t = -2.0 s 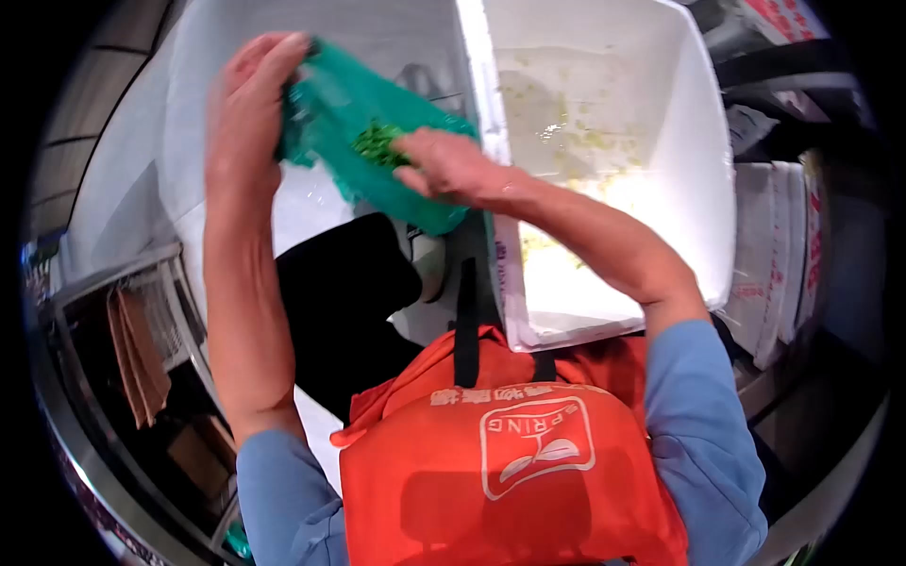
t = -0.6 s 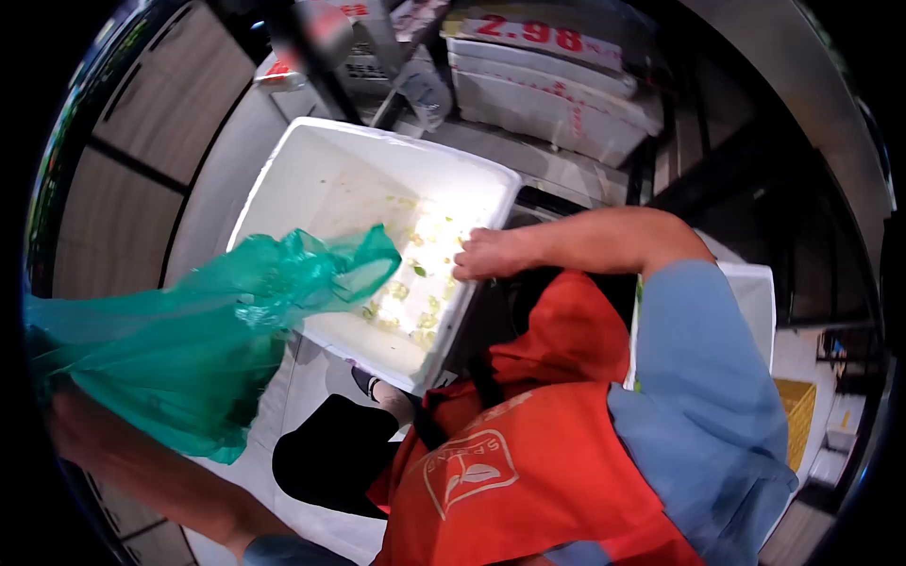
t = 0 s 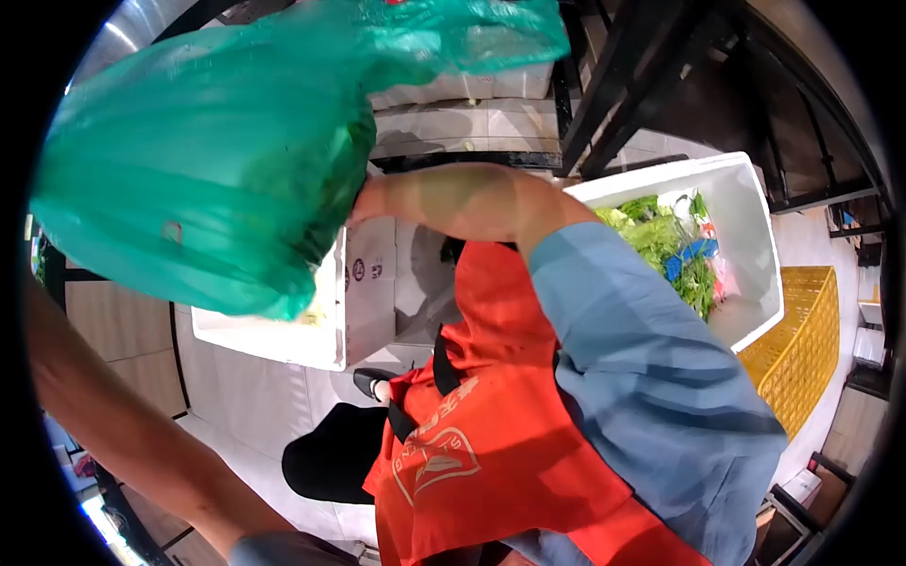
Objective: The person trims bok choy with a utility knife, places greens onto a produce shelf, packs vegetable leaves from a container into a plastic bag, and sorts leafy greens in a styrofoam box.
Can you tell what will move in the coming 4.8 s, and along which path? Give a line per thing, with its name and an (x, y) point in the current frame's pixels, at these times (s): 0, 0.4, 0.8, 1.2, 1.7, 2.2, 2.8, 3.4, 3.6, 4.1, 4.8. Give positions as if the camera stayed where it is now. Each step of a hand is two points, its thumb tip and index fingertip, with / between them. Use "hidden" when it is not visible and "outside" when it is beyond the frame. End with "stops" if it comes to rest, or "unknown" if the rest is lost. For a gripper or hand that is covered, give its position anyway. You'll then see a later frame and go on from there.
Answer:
green plastic bag: (212, 177) (352, 150) (452, 199) (461, 218) (461, 207) (489, 194) (525, 176) (526, 177) (515, 171) (449, 215) (402, 249)
nearly empty white styrofoam box: (290, 323) (288, 262) stops
small clump of green scraps: hidden hidden hidden (465, 211) hidden hidden hidden hidden hidden (434, 211) (399, 235)
handful of green vegetable leaves: hidden (627, 259) (627, 259) (627, 259) (627, 259) (627, 259) (627, 259) (628, 229) (627, 217) (652, 187) (395, 138)
right hand: (346, 228)/(349, 221) (469, 166)/(486, 164) (513, 141)/(523, 151) (473, 155)/(456, 154) (552, 126)/(553, 126) (651, 194)/(657, 181) (597, 271)/(616, 225) (589, 271)/(597, 243) (601, 268)/(608, 245) (698, 225)/(710, 194) (333, 119)/(306, 90)

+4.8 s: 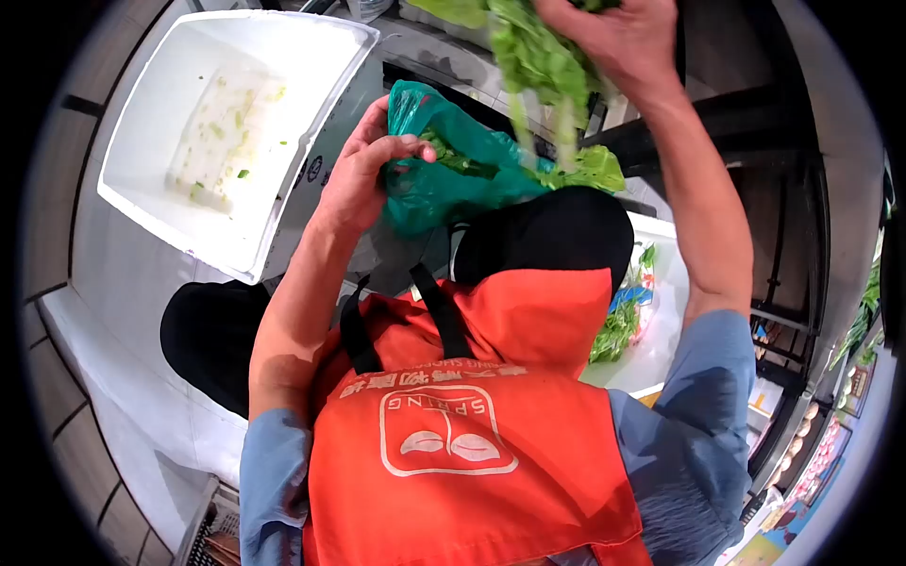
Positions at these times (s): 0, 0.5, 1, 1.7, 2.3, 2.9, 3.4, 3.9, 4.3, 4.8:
green plastic bag: (450, 173) (408, 170) (468, 147) (438, 146) (430, 135) (419, 127) (403, 120) (400, 152) (397, 142) (400, 123)
handful of green vegetable leaves: (538, 57) (388, 91) (466, 125) (453, 99) (432, 109) (427, 82) (421, 93) (420, 117) (419, 105) (414, 94)
left hand: (411, 140)/(417, 104) (361, 113)/(361, 72) (439, 132)/(436, 88) (381, 113)/(381, 90) (380, 110)/(381, 83) (363, 114)/(363, 88) (331, 112)/(333, 83) (340, 117)/(338, 89) (327, 116)/(326, 88) (299, 115)/(298, 81)
right hand: outside (406, 133)/(397, 94) (395, 158)/(389, 147) (504, 179)/(498, 160) (431, 165)/(423, 151) (457, 128)/(460, 122) (439, 152)/(435, 161) (479, 144)/(488, 150) (499, 122)/(503, 125) (550, 88)/(548, 88)

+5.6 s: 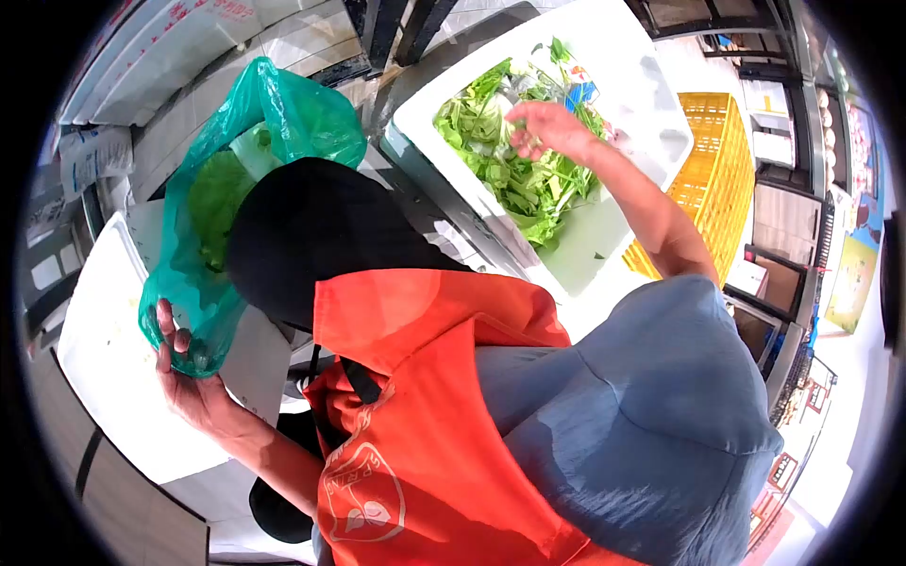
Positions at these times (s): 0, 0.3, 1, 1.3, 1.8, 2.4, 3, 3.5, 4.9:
green plastic bag: (226, 184) (246, 155) (280, 129) (279, 132) (272, 137) (271, 132) (274, 133) (243, 168) (183, 293)
handful of green vegetable leaves: (226, 191) (236, 177) (254, 155) (255, 160) (250, 161) (248, 159) (251, 160) (232, 193) hidden
handful of green vegetable leaves: (495, 156) (495, 156) (488, 159) (538, 154) (512, 154) (505, 135) (503, 119) (594, 120) (221, 222)
left hand: (166, 349)/(162, 308) (168, 363)/(167, 325) (197, 311)/(185, 282) (202, 309)/(190, 280) (208, 309)/(198, 283) (215, 305)/(206, 284) (230, 297)/(221, 276) (187, 319)/(185, 290) (155, 358)/(137, 326)
right hand: (521, 121)/(507, 118) (507, 197)/(494, 156) (504, 188)/(500, 169) (555, 150)/(560, 130) (513, 194)/(507, 164) (494, 164)/(513, 106) (513, 128)/(514, 108) (601, 121)/(608, 94) (272, 254)/(244, 265)

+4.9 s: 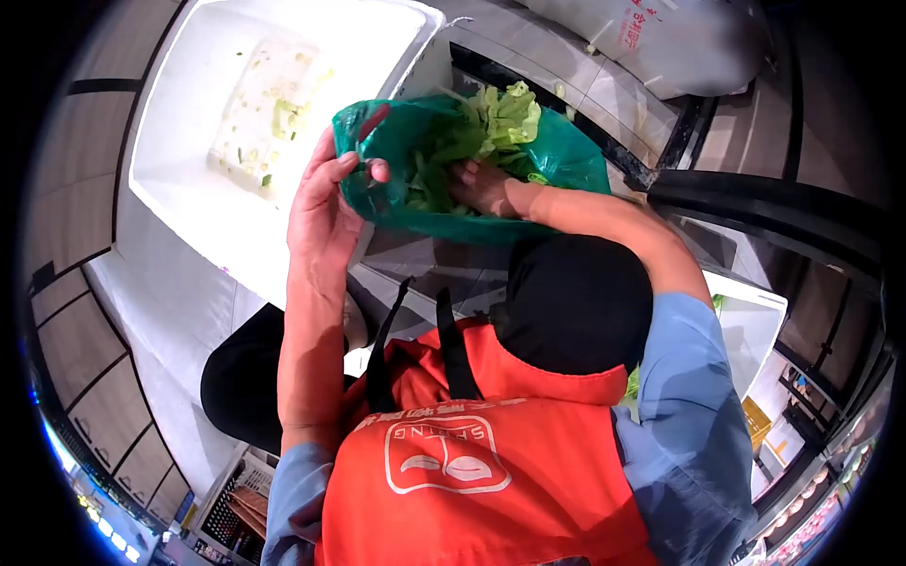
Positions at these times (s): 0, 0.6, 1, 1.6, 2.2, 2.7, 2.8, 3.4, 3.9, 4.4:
green plastic bag: (460, 170) (479, 178) (460, 170) (469, 169) (442, 167) (440, 175) (442, 174) (429, 162) (413, 155) (405, 168)
handful of green vegetable leaves: (478, 141) (493, 168) (466, 163) (479, 182) (478, 167) (471, 170) (470, 171) (480, 173) (480, 171) (465, 175)
left hand: (353, 159)/(367, 110) (368, 160)/(384, 113) (351, 158)/(364, 109) (376, 157)/(397, 111) (332, 164)/(353, 120) (336, 163)/(355, 121) (342, 161)/(363, 119) (339, 160)/(359, 120) (331, 152)/(355, 114) (328, 161)/(351, 122)
right hand: (461, 202)/(436, 180) (492, 101)/(507, 72) (500, 188)/(492, 179) (452, 149)/(448, 142) (461, 143)/(463, 133) (519, 190)/(515, 177) (502, 202)/(500, 185) (423, 168)/(412, 159) (427, 179)/(426, 177) (458, 144)/(459, 154)

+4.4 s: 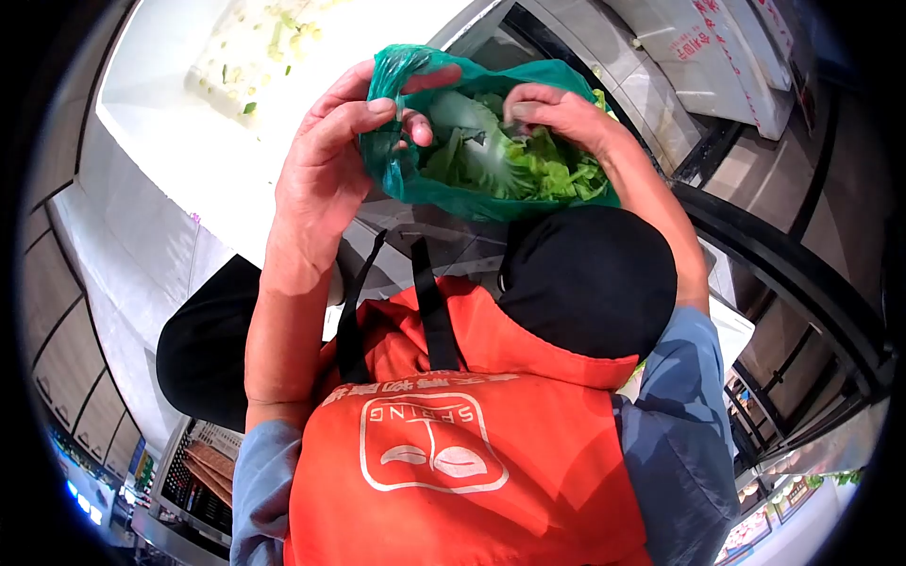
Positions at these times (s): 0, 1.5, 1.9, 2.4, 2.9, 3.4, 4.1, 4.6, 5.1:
green plastic bag: (488, 141) (494, 143) (502, 131) (489, 114) (494, 116) (518, 114) (510, 121) (541, 157) (545, 160)
handful of green vegetable leaves: (510, 149) (511, 142) (506, 142) (519, 133) (528, 129) (529, 139) (541, 129) (550, 172) (540, 184)
crumpled clear plastic wrap: hidden hidden hidden hidden hidden hidden (509, 121) (539, 108) (522, 139)
left hand: (383, 106)/(421, 58) (389, 105)/(421, 60) (397, 112)/(429, 76) (415, 108)/(442, 67) (410, 108)/(436, 70) (413, 102)/(441, 71) (401, 88)/(433, 56) (481, 121)/(489, 96) (494, 129)/(491, 127)
right hand: (513, 114)/(506, 122) (451, 112)/(443, 105) (445, 93)/(441, 84) (430, 114)/(424, 114) (437, 117)/(437, 120) (426, 121)/(422, 118) (516, 86)/(502, 90) (565, 100)/(561, 86) (571, 110)/(537, 114)

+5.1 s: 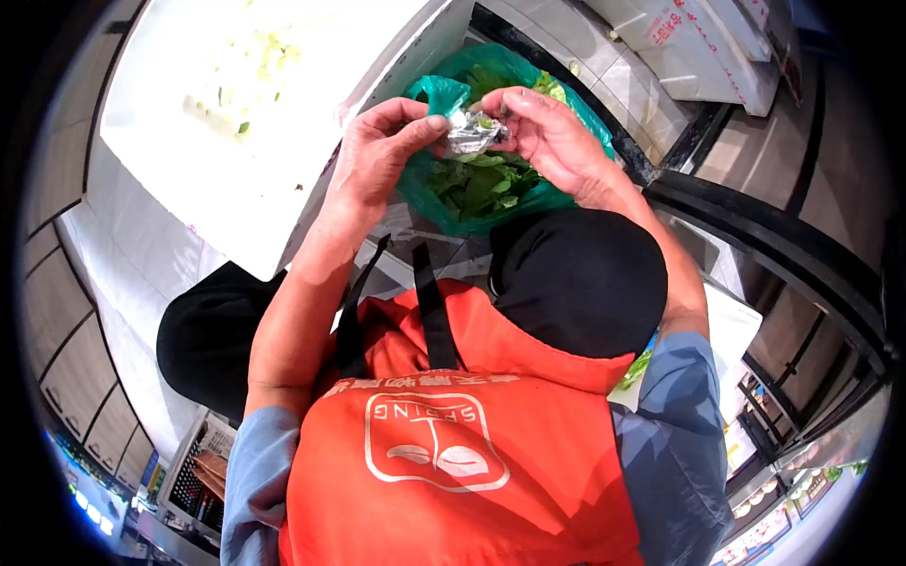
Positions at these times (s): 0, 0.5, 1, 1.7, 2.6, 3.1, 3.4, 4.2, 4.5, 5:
green plastic bag: (495, 149) (488, 153) (527, 161) (592, 178) (613, 199) stops
handful of green vegetable leaves: (493, 173) (491, 178) (520, 187) (598, 176) (615, 193) (609, 190) stops
crumpled clear plastic wrap: (474, 132) (474, 137) (495, 126) (713, 361) (677, 376) stops
bunch of pale lettuce leaves: hidden hidden hidden (627, 378) (627, 378) (600, 347) (587, 336) (591, 336) (585, 335) (581, 337)
left hand: (441, 124)/(441, 123) (431, 133)/(433, 116) (459, 127)/(465, 115) (447, 132)/(456, 123) (489, 200)/(488, 188) (484, 199)/(489, 193) (489, 199)/(491, 195) (478, 205)/(482, 198) (468, 201)/(475, 190) (484, 209)/(488, 202)
right hand: (516, 97)/(485, 106) (496, 131)/(477, 125) (494, 135)/(480, 105) (714, 372)/(719, 361) (602, 337)/(643, 326) (573, 353)/(590, 332) (588, 333)/(623, 307) (582, 351)/(601, 326) (576, 345)/(591, 328) (575, 337)/(588, 323)

